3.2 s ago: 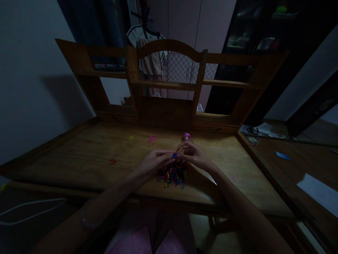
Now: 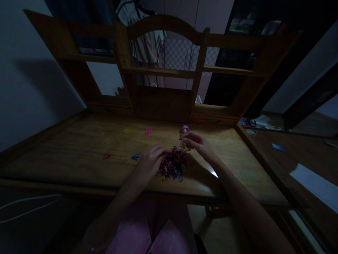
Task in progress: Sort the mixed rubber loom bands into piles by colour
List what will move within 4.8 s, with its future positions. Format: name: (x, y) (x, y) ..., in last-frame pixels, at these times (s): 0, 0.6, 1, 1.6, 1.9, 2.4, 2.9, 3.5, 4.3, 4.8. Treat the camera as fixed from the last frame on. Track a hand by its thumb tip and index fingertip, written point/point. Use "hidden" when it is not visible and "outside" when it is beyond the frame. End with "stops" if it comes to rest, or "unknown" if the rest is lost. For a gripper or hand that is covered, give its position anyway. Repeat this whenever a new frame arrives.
blue loom band: (181, 179) (183, 179) (163, 169) (142, 159) (133, 155) hidden hidden hidden hidden hidden
left hand: (165, 154)/(173, 153) (181, 184)/(189, 179) (182, 182)/(187, 180) (153, 170)/(156, 170) (130, 158)/(130, 157) (153, 162)/(154, 162) (168, 167)/(169, 163) (164, 167)/(166, 160) (161, 162)/(159, 159) (158, 161)/(159, 159)
right hand: (184, 140)/(182, 140) (184, 140)/(182, 141) (184, 141)/(182, 143) (185, 140)/(183, 144) (185, 141)/(182, 145) (184, 141)/(182, 144) (184, 140)/(181, 144) (178, 149)/(175, 145) (174, 151)/(170, 150) (172, 154)/(168, 151)

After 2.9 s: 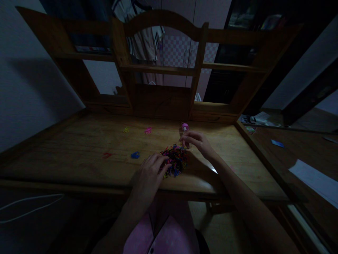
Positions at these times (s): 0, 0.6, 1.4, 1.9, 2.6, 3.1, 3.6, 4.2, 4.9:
black loom band: hidden hidden hidden hidden hidden hidden hidden (171, 149) (172, 136)
left hand: (168, 164)/(169, 160) (164, 165)/(166, 158) (162, 160)/(159, 157) (158, 159)/(160, 157) (158, 159)/(159, 157) (158, 158)/(159, 156) (168, 152)/(171, 149) (170, 151)/(170, 148) (171, 139)/(172, 134)
right hand: (184, 138)/(181, 142) (178, 146)/(175, 143) (174, 149)/(170, 148) (172, 152)/(168, 149) (171, 155)/(169, 155) (173, 148)/(171, 148) (173, 151)/(171, 150) (176, 148)/(175, 146) (181, 137)/(177, 139)

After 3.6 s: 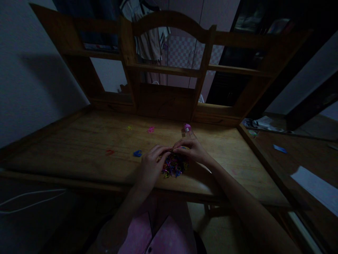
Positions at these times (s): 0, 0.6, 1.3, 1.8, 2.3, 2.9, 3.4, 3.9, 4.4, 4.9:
black loom band: hidden (174, 149) (175, 137) (172, 132) stops
yellow loom band: hidden hidden hidden hidden hidden hidden (185, 136) (140, 124) hidden hidden
left hand: (170, 152)/(174, 149) (173, 151)/(172, 148) (174, 139)/(175, 135) (173, 134)/(174, 132) (171, 132)/(173, 130) (179, 139)/(181, 138) (185, 145)/(187, 144) (145, 124)/(144, 124) (148, 130)/(147, 130) (169, 165)/(173, 162)
right hand: (176, 151)/(173, 150) (179, 149)/(177, 147) (185, 138)/(180, 140) (189, 135)/(183, 140) (191, 134)/(186, 139) (193, 132)/(188, 137) (196, 131)/(189, 136) (196, 131)/(189, 136) (195, 132)/(189, 136) (187, 140)/(183, 142)

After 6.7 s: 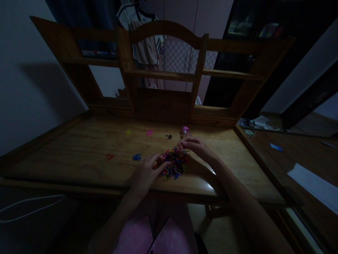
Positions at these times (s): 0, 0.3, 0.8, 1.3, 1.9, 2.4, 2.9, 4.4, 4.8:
pink loom band: hidden (173, 162) (174, 155) (162, 144) (150, 133) hidden hidden hidden hidden
black loom band: hidden hidden hidden hidden (180, 144) (179, 138) (170, 126) (164, 134) hidden
left hand: (169, 163)/(165, 163) (176, 165)/(170, 166) (172, 156)/(167, 156) unknown
right hand: (183, 144)/(179, 146) (179, 155)/(175, 152) (178, 157)/(177, 155) (181, 148)/(180, 146) (182, 145)/(179, 144) (185, 142)/(178, 137) (187, 139)/(184, 127) (188, 172)/(185, 166) (186, 171)/(183, 160)

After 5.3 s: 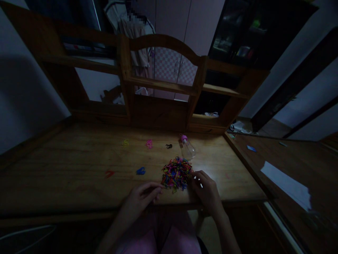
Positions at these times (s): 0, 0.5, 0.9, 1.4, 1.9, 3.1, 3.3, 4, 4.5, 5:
yellow loom band: hidden (191, 177) (187, 175) (143, 141) (120, 148) stops
right hand: (195, 180)/(190, 177) (195, 177)/(192, 175) (189, 175)/(187, 174) (144, 144)/(141, 144) (135, 136)/(133, 138) (175, 183)/(170, 183) (177, 182)/(173, 183) (190, 175)/(187, 170) (198, 174)/(197, 174) (191, 176)/(188, 175)

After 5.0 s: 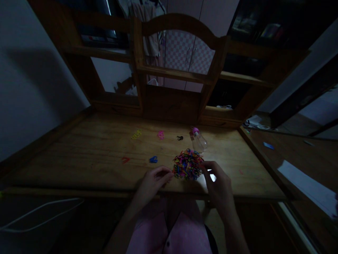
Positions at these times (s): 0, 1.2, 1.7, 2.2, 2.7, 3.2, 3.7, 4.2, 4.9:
small bunch of red loom bands: (173, 172) (169, 170) (124, 160) stops
left hand: (173, 173)/(172, 176) (168, 171)/(167, 169) (123, 161)/(122, 157) (115, 160)/(118, 156) (165, 172)/(168, 170) (184, 173)/(184, 170) (183, 171)/(181, 172) (180, 168)/(180, 167) (184, 169)/(187, 168)
right hand: (204, 168)/(201, 166) (179, 177)/(172, 173) (210, 177)/(207, 171) (215, 173)/(214, 169) (209, 167)/(206, 167) (221, 178)/(218, 176) (222, 176)/(217, 173) (199, 165)/(196, 163) (198, 168)/(194, 164)

